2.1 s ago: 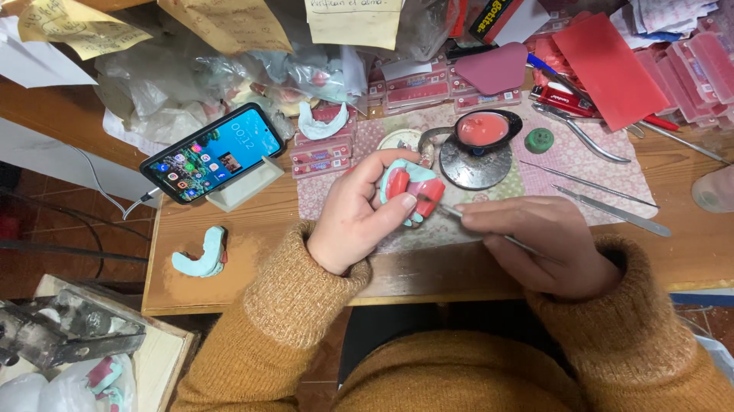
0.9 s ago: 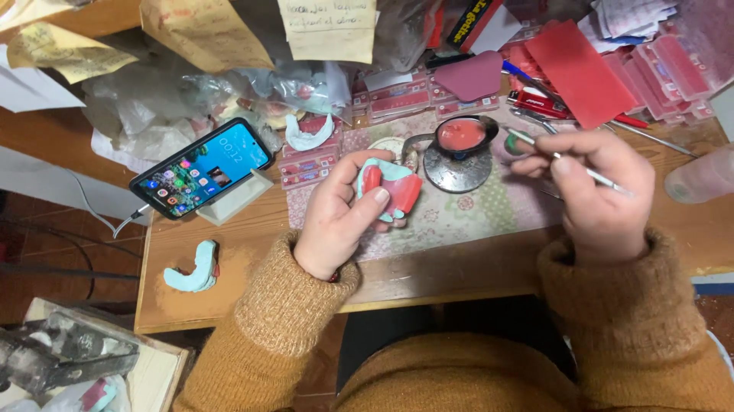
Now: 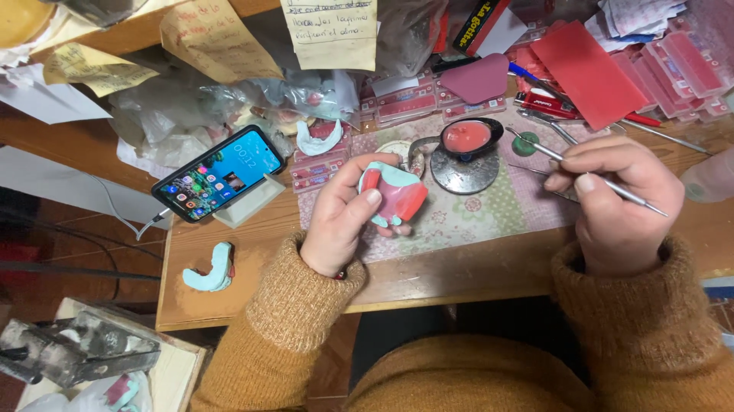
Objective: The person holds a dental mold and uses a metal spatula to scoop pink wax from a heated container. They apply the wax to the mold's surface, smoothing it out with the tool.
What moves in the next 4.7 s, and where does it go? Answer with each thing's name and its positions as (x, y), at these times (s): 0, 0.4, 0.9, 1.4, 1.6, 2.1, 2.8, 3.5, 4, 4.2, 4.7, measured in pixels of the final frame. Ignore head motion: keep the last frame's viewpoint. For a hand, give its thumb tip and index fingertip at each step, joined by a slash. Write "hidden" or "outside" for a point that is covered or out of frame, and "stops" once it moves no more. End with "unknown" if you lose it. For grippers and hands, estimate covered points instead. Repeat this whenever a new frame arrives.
light blue dental mold with pink and red wax: (393, 195) (389, 197) (395, 200) (385, 194) (384, 190) (392, 179) (394, 196) (403, 197) (406, 192) (409, 181) (398, 178)
metal wax spatula: (587, 173) (577, 177) (473, 229) (471, 234) (546, 166) (576, 158) (538, 158) stops
left hand: (379, 193)/(393, 160) (371, 198)/(390, 163) (391, 213)/(393, 163) (380, 204)/(382, 160) (380, 200)/(379, 157) (391, 215)/(385, 146) (410, 243)/(392, 146) (411, 240)/(400, 153) (416, 222)/(394, 156) (421, 209)/(394, 148) (416, 207)/(383, 144)
right hand: (582, 177)/(572, 166) (572, 183)/(563, 175) (478, 239)/(460, 222) (477, 245)/(456, 230) (546, 178)/(524, 169) (566, 165)/(553, 159) (543, 154)/(521, 148) stops

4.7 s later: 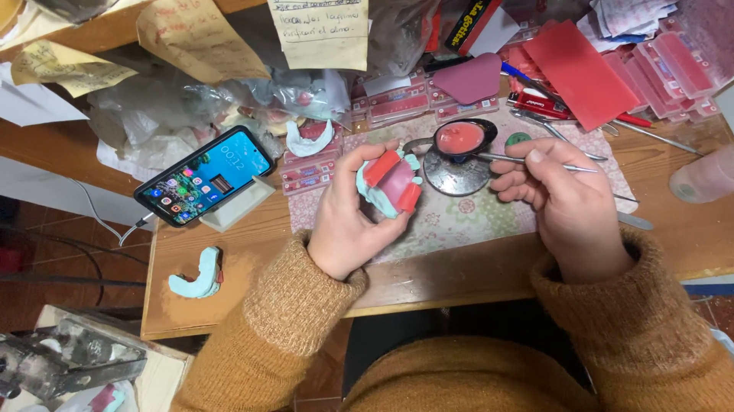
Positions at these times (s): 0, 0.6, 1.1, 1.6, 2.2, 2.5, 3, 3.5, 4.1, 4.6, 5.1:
metal wax spatula: (533, 162) (534, 165) (535, 165) (536, 165) (536, 164) (537, 164) (536, 164) (535, 166) (538, 165) (537, 165) (542, 176)
right hand: (538, 153)/(514, 150) (536, 158)/(515, 154) (536, 157)/(515, 152) (535, 158)/(515, 154) (536, 157)/(513, 153) (536, 157)/(514, 152) (536, 157)/(514, 153) (537, 158)/(514, 154) (538, 158)/(515, 154) (537, 157)/(515, 153) (545, 170)/(522, 171)

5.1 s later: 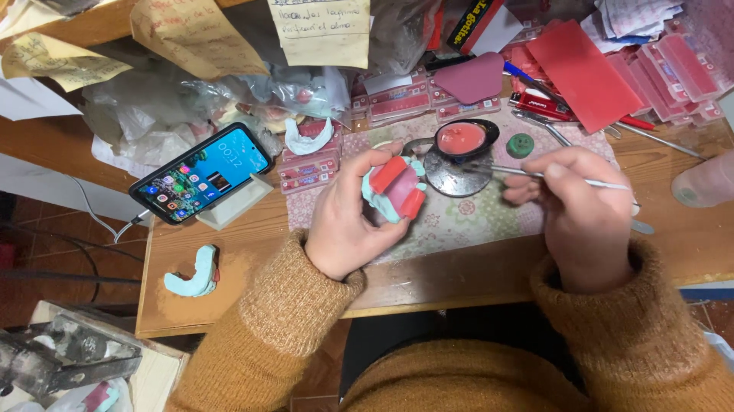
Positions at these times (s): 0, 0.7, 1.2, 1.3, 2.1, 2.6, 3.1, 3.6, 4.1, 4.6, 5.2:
metal wax spatula: (548, 176) (504, 205) (503, 207) (502, 208) (503, 213) (504, 213) (504, 211) (491, 223) (496, 220) (550, 156) (553, 160)
right hand: (552, 170)/(528, 171) (512, 207)/(490, 203) (511, 207)/(489, 205) (510, 208)/(487, 206) (508, 217)/(485, 215) (508, 218)/(486, 215) (506, 214)/(484, 211) (497, 224)/(477, 220) (503, 219)/(482, 217) (567, 150)/(548, 144) (572, 154)/(546, 150)

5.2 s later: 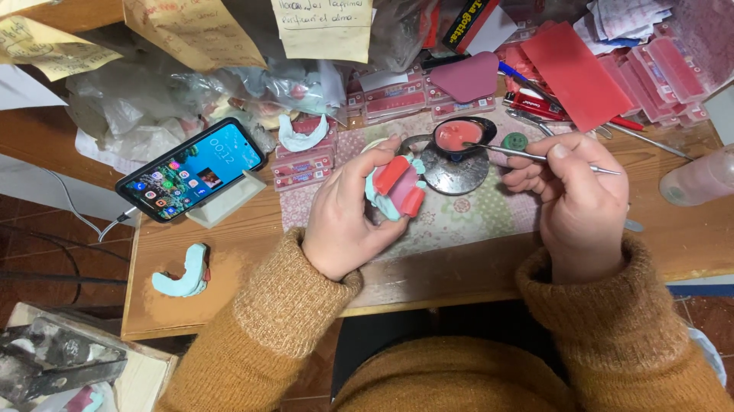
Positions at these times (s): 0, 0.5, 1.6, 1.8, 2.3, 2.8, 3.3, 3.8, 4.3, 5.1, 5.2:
metal wax spatula: (542, 158) (538, 161) (538, 162) (538, 162) (538, 161) (542, 156) (544, 157) (543, 159) (486, 201) (546, 154) (547, 156)
right hand: (561, 152)/(536, 148) (547, 152)/(521, 150) (546, 151)/(518, 150) (545, 152)/(520, 151) (544, 150)/(518, 149) (562, 146)/(538, 146) (564, 148)/(539, 150) (560, 148)/(536, 152) (499, 193)/(481, 197) (570, 136)/(542, 145) (568, 137)/(542, 145)

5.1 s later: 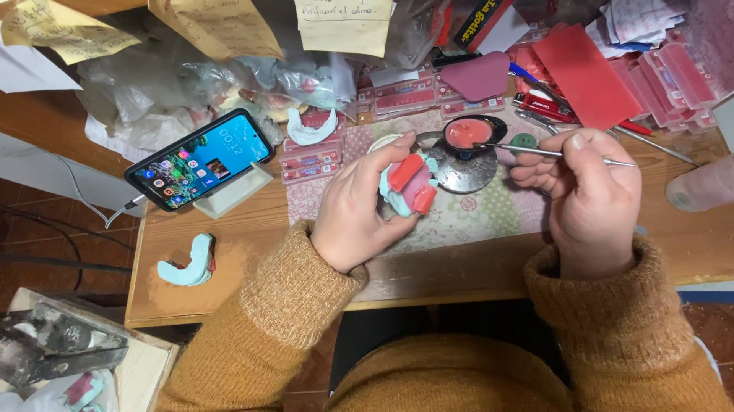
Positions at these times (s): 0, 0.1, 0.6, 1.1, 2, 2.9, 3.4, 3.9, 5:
metal wax spatula: (554, 154) (555, 156) (544, 172) (505, 200) (552, 157) (490, 225) (492, 228) (494, 234) (555, 170)
right hand: (579, 137)/(550, 145) (577, 139)/(551, 145) (564, 159)/(541, 168) (515, 194)/(501, 195) (572, 142)/(548, 154) (501, 221)/(481, 220) (498, 227)/(484, 223) (508, 232)/(490, 227) (575, 158)/(551, 161)

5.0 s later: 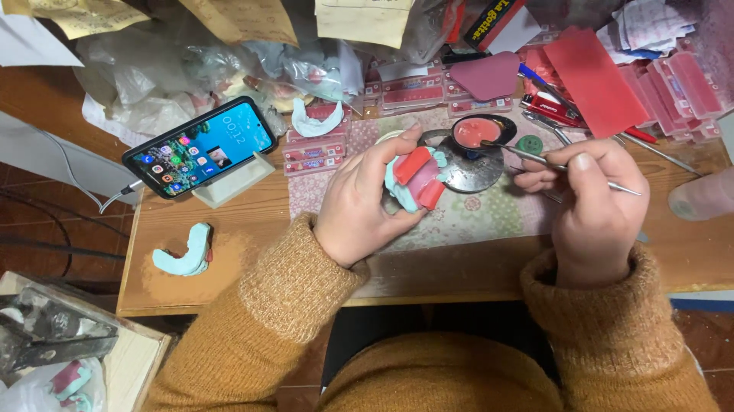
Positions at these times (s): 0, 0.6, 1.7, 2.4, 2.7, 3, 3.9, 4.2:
light blue dental mold with pink and red wax: (415, 179) (417, 180) (417, 181) (416, 180) (415, 181) (417, 180) (411, 167) (408, 159)
metal wax spatula: (562, 168) (542, 196) (493, 232) (505, 231) (496, 228) (494, 226) (571, 173) (577, 172)
left hand: (427, 204)/(407, 146) (426, 204)/(410, 146) (427, 206)/(410, 147) (421, 208)/(407, 146) (423, 208)/(407, 146) (423, 208)/(410, 146) (431, 200)/(405, 133) (432, 201)/(405, 125)
right hand: (582, 157)/(558, 159) (560, 186)/(540, 191) (504, 233)/(489, 225) (514, 223)/(498, 219) (507, 224)/(493, 217) (498, 231)/(485, 224) (572, 164)/(562, 160) (576, 167)/(565, 167)

